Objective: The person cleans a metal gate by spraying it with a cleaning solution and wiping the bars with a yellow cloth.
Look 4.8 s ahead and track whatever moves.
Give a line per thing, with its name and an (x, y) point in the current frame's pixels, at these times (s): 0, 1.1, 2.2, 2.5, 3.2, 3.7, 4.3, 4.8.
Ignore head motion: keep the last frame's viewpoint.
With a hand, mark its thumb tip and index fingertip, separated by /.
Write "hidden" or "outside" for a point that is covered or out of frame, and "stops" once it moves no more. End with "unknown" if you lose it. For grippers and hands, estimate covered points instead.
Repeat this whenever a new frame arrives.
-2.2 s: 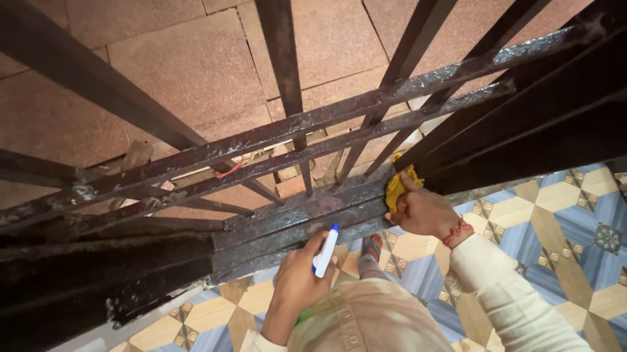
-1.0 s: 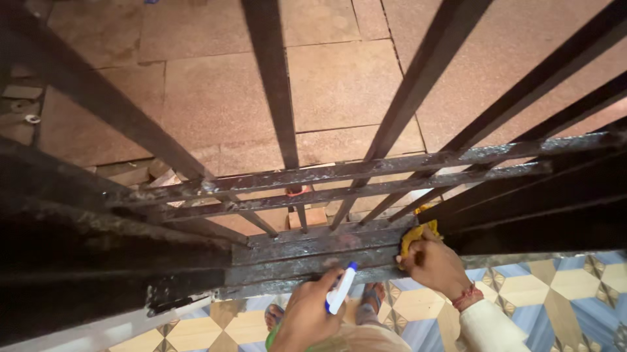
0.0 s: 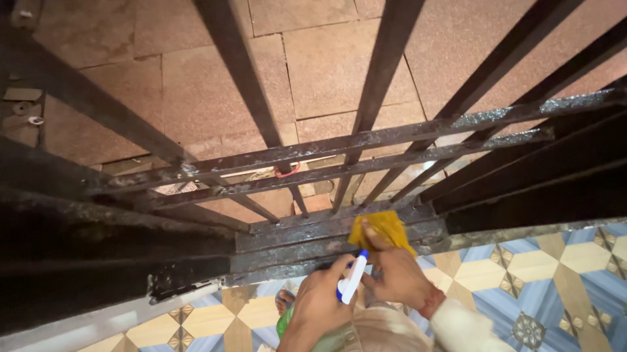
green spray bottle with white and blue nozzle: (347, 287) (309, 288) (276, 304) (267, 298) (264, 309) (269, 295) stops
yellow cloth: (382, 230) (351, 234) (292, 229) (298, 251) (299, 225) (299, 223) (275, 236) (265, 232)
left hand: (352, 293)/(353, 258) (320, 283)/(312, 255) (292, 288)/(279, 263) (284, 280)/(270, 257) (280, 290)/(265, 265) (286, 277)/(271, 254) (283, 271)/(267, 251) (283, 269)/(268, 248)
right hand: (364, 275)/(361, 262) (362, 262)/(357, 248) (295, 253)/(269, 242) (320, 264)/(308, 261) (306, 248)/(290, 226) (304, 249)/(290, 230) (278, 266)/(265, 236) (279, 257)/(258, 231)

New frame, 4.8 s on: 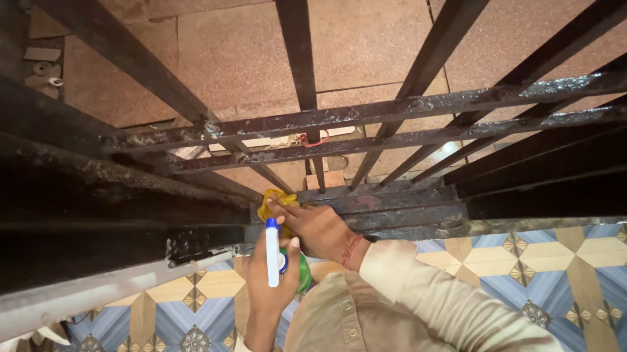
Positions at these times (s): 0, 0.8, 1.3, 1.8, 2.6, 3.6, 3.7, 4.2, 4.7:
green spray bottle with white and blue nozzle: (279, 262) (275, 272) (283, 241) (295, 224) (293, 222) (290, 238) (291, 235) (292, 224) (291, 230)
yellow cloth: (278, 204) (377, 224) (359, 225) (368, 223) (333, 161) (335, 168) (334, 167) (336, 152) (335, 164)
left hand: (295, 242)/(281, 220) (297, 243)/(279, 216) (306, 214)/(285, 187) (319, 204)/(289, 172) (313, 209)/(290, 174) (312, 219)/(289, 186) (313, 217)/(287, 184) (313, 210)/(291, 177) (312, 219)/(286, 183)
right hand: (291, 230)/(272, 203) (387, 218)/(363, 206) (365, 230)/(354, 213) (382, 219)/(370, 231) (322, 175)/(318, 166) (325, 177)/(321, 167) (325, 178)/(321, 169) (326, 166)/(320, 148) (330, 175)/(328, 156)

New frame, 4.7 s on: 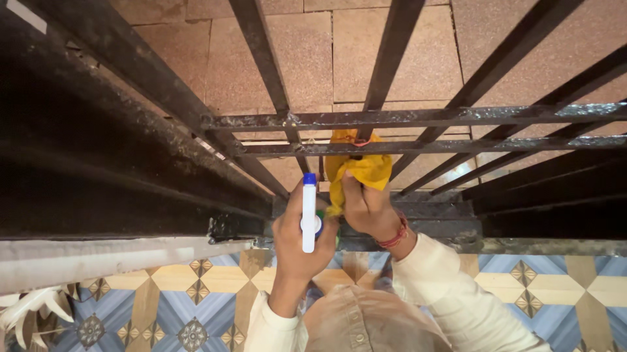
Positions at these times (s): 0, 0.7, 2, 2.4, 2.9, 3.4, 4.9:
green spray bottle with white and blue nozzle: (311, 223) (294, 219) (313, 227) (312, 234) (373, 244) (372, 244) (309, 226)
yellow cloth: (358, 165) (360, 182) (419, 157) (378, 188) (413, 236) (424, 244) (393, 177)
left hand: (331, 215)/(311, 178) (314, 203)/(292, 173) (334, 211)/(314, 176) (334, 215)/(318, 184) (387, 234)/(383, 190) (377, 244)/(371, 201) (326, 201)/(307, 175)
right hand: (351, 175)/(352, 157) (360, 204)/(353, 198) (410, 163)/(415, 135) (369, 187)/(361, 185) (408, 243)/(407, 223) (425, 255)/(416, 245) (383, 178)/(376, 162)

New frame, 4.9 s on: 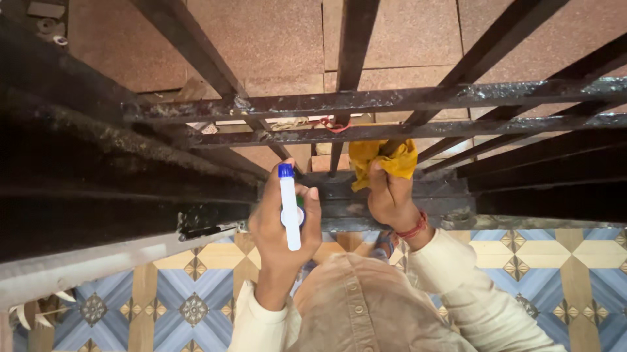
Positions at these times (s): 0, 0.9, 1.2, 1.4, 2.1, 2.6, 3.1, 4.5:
yellow cloth: (383, 158) (377, 161) (369, 167) (382, 178) (421, 163) (422, 138) (388, 153) (411, 197)
left hand: (311, 188)/(288, 161) (314, 189)/(288, 158) (317, 190)/(290, 156) (313, 190)/(287, 158) (316, 192)/(290, 159) (317, 193)/(293, 158) (312, 186)/(285, 153) (301, 191)/(274, 163)
right hand: (372, 160)/(365, 142) (367, 165)/(365, 150) (363, 174)/(360, 166) (381, 193)/(374, 189) (386, 182)/(383, 164) (410, 144)/(405, 129) (377, 160)/(381, 142) (395, 210)/(397, 195)

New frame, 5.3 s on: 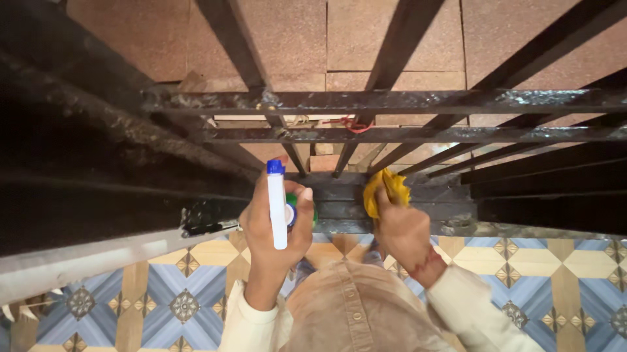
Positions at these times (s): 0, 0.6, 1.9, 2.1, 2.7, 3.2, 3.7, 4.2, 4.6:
green spray bottle with white and blue nozzle: (285, 212) (288, 205) (286, 206) (284, 202) (283, 206) (284, 205) (282, 203) (282, 203) (284, 192)
yellow cloth: (385, 192) (383, 182) (379, 216) (383, 223) (374, 217) (403, 225) (376, 196) (373, 195) (357, 196)
left hand: (305, 191)/(282, 158) (311, 183)/(286, 152) (308, 183)/(285, 152) (309, 180)/(284, 149) (306, 182)/(284, 153) (310, 182)/(293, 169) (307, 179)/(286, 157) (307, 180)/(279, 148) (308, 171)/(287, 157)
right hand: (379, 220)/(381, 185) (376, 201)/(378, 170) (377, 241)/(374, 217) (389, 229)/(379, 207) (385, 243)/(386, 212) (405, 219)/(400, 203) (378, 223)/(374, 192) (377, 214)/(372, 181) (367, 209)/(358, 192)

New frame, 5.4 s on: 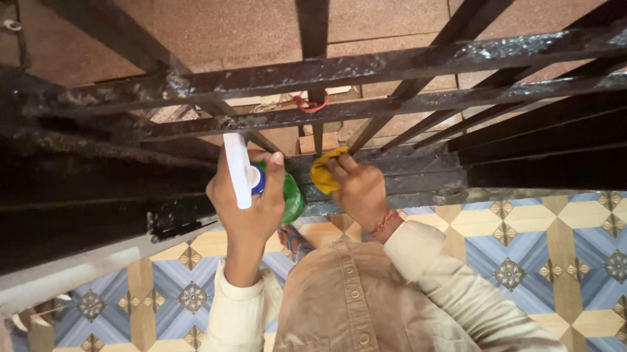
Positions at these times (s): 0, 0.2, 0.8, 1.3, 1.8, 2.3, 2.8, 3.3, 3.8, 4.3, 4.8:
green spray bottle with white and blue nozzle: (255, 180) (249, 184) (256, 186) (251, 196) (249, 205) (247, 207) (256, 213) (296, 209) (313, 205) (252, 177) (256, 181)
yellow cloth: (328, 169) (356, 171) (367, 162) (373, 164) (406, 174) (383, 169) (399, 166) (377, 169) (384, 168) stops
left hand: (280, 152)/(260, 152) (274, 154)/(255, 153) (280, 160)/(259, 150) (275, 166)/(241, 138) (271, 174)/(236, 145) (271, 175)/(239, 149) (276, 183)/(244, 156) (317, 184)/(298, 151) (328, 187)/(313, 150) (272, 151)/(239, 127) (280, 173)/(239, 133)
right hand: (338, 186)/(328, 166) (368, 187)/(357, 163) (371, 180)/(367, 145) (381, 195)/(374, 148) (405, 196)/(409, 164) (381, 192)/(393, 150) (404, 191)/(402, 147) (383, 189)/(380, 153) (390, 191)/(384, 152) (391, 189)/(389, 151) (386, 182)/(393, 144)

